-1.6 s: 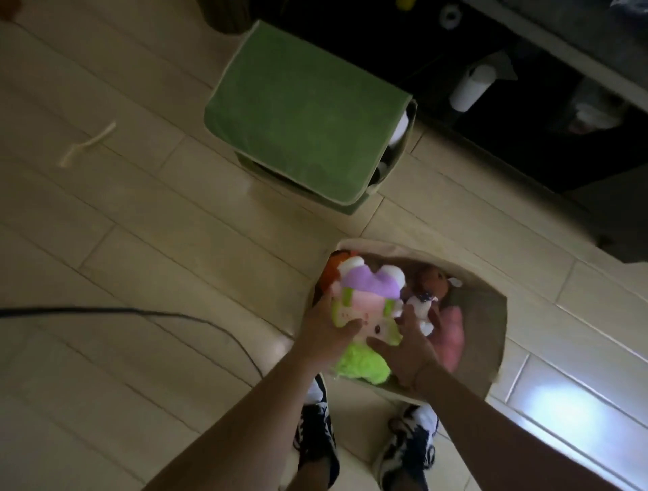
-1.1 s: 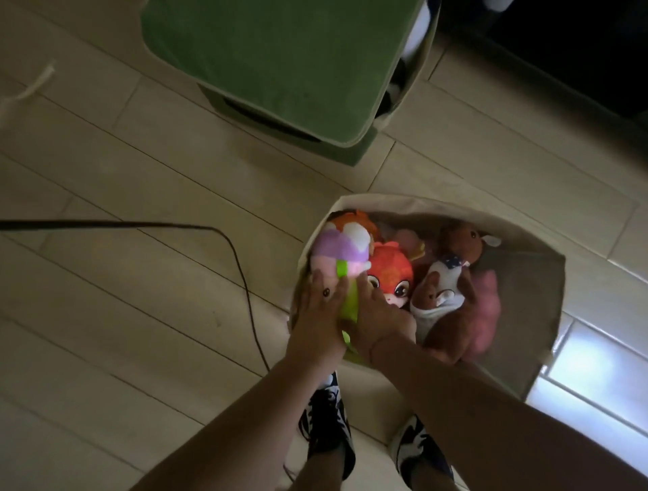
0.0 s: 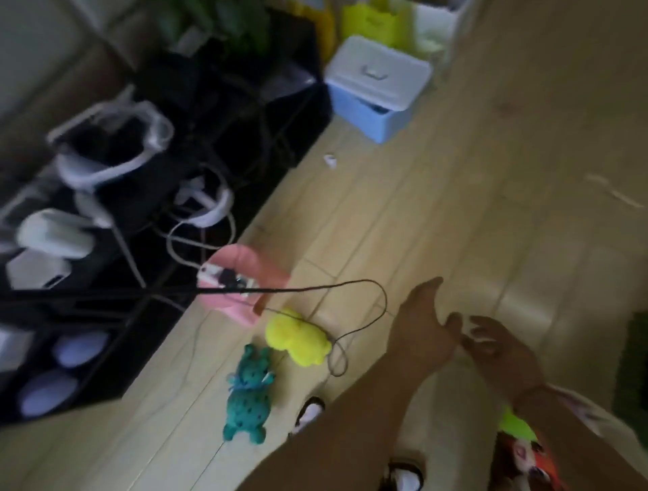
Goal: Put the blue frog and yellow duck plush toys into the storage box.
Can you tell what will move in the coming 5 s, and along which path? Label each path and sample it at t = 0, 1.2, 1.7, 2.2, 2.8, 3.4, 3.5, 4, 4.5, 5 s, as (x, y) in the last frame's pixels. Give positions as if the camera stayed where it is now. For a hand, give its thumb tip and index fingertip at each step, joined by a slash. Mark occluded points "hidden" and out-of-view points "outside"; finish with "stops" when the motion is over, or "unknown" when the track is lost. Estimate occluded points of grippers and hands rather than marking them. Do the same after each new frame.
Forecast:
teal spotted frog plush: (249, 393) (251, 430) (411, 459) outside (575, 476) (566, 469) (563, 475) stops
left hand: (455, 313)/(440, 279) (231, 419)/(249, 430) (384, 454)/(400, 453) (572, 479)/(586, 467) (543, 460)/(569, 459) (483, 443)/(506, 437) (432, 415)/(451, 409) (301, 353)/(301, 321) (291, 374)/(313, 347) (290, 365)/(313, 356)
right hand: (460, 345)/(465, 331) (258, 434)/(278, 419) outside/(438, 481) outside (523, 461)/(568, 466) (510, 454)/(560, 451) (499, 434)/(542, 426) (308, 354)/(328, 339) (329, 370)/(331, 373) (335, 387)/(336, 382)

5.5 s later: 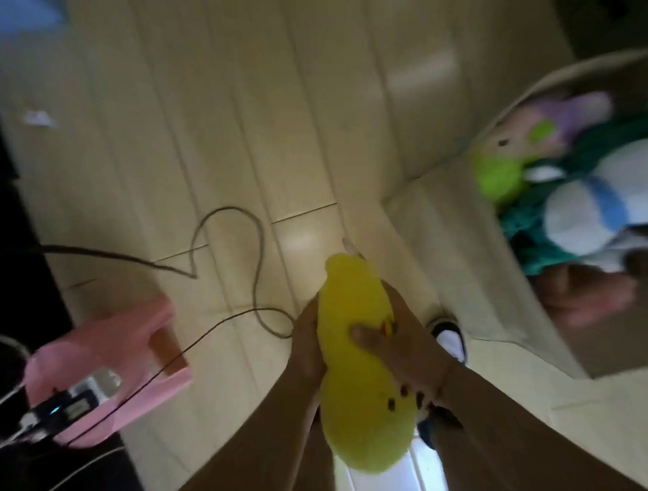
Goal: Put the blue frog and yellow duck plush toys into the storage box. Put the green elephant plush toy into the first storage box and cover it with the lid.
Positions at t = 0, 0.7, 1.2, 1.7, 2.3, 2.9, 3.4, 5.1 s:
yellow duck plush: (362, 364) outside outside outside stops
left hand: (342, 293)/(361, 305) (636, 333)/(638, 289) (619, 381)/(620, 345) outside outside outside outside unknown
right hand: (346, 334)/(357, 280) outside outside outside outside outside outside unknown

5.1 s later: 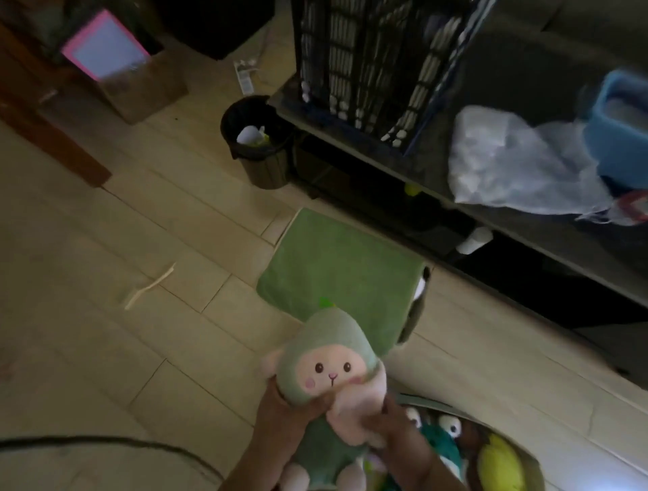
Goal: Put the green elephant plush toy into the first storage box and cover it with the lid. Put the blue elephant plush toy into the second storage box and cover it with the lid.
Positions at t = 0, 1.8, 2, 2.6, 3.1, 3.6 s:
green fabric storage box: (342, 278) (337, 301) (342, 293) (313, 272) (306, 249) (306, 249)

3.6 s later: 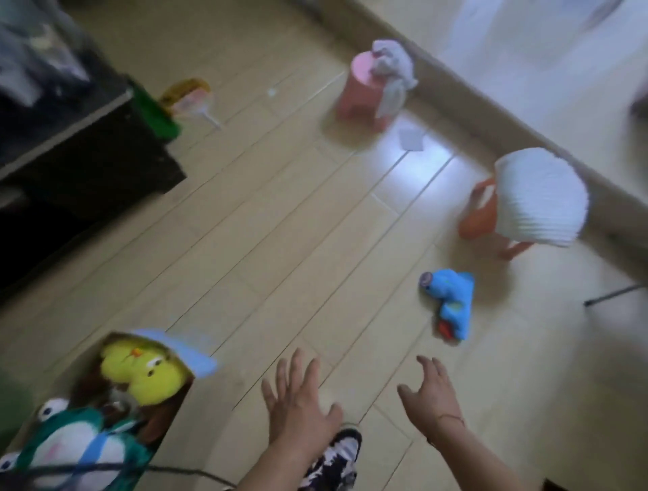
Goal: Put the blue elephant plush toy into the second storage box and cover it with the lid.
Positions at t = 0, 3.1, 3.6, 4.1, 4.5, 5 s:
blue elephant plush: (452, 302) outside (0, 466) (119, 408) (88, 382) (93, 399)

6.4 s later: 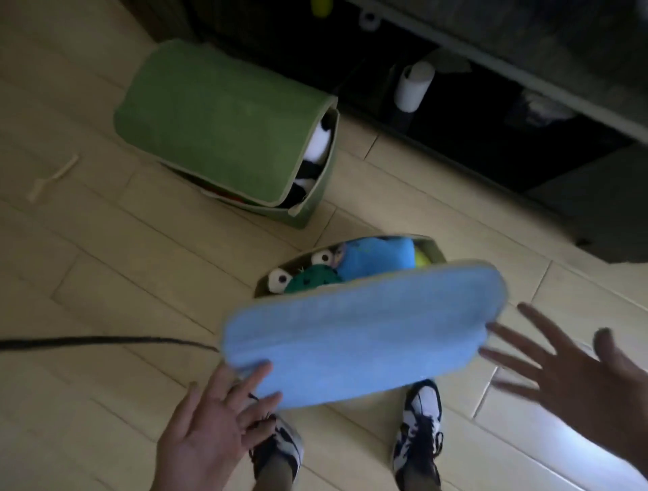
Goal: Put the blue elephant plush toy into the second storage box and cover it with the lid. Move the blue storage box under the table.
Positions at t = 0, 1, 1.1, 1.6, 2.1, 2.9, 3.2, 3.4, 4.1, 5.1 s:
blue fabric storage box: (364, 324) (391, 317) (404, 307) (479, 368) (516, 456) outside outside outside outside outside
left hand: (201, 376)/(223, 352) (419, 319)/(359, 297) (456, 325)/(401, 277) (520, 454)/(570, 408) (547, 478)/(589, 437) outside outside outside outside outside
right hand: (552, 342)/(528, 331) (445, 285)/(457, 270) (477, 306)/(500, 288) (483, 446)/(470, 462) outside outside outside outside outside outside

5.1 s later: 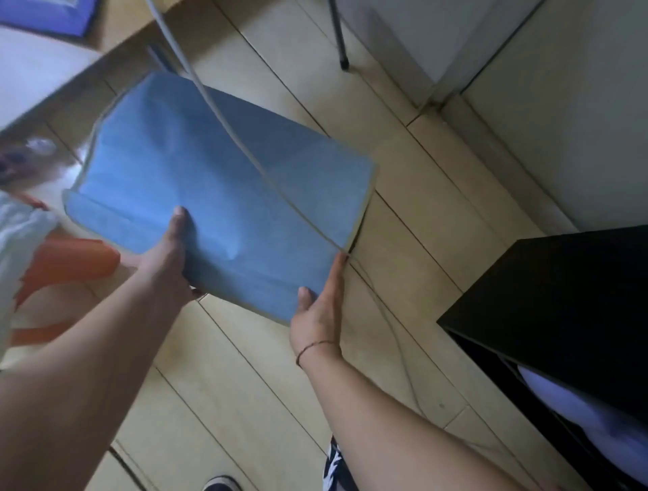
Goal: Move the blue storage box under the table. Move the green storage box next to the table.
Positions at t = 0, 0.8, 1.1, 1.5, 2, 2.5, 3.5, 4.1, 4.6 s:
blue fabric storage box: (225, 194) (401, 195) (483, 162) (471, 156) (523, 149) (513, 154) hidden hidden hidden
left hand: (182, 205)/(168, 238) (356, 195)/(308, 201) (429, 181)/(376, 173) (422, 167)/(401, 179) (483, 178)/(454, 183) (354, 227)/(355, 230) unknown
right hand: (308, 289)/(340, 252) (438, 323)/(481, 287) (507, 296)/(535, 283) (431, 206)/(500, 150) (474, 227)/(538, 166) (467, 256)/(513, 184) unknown

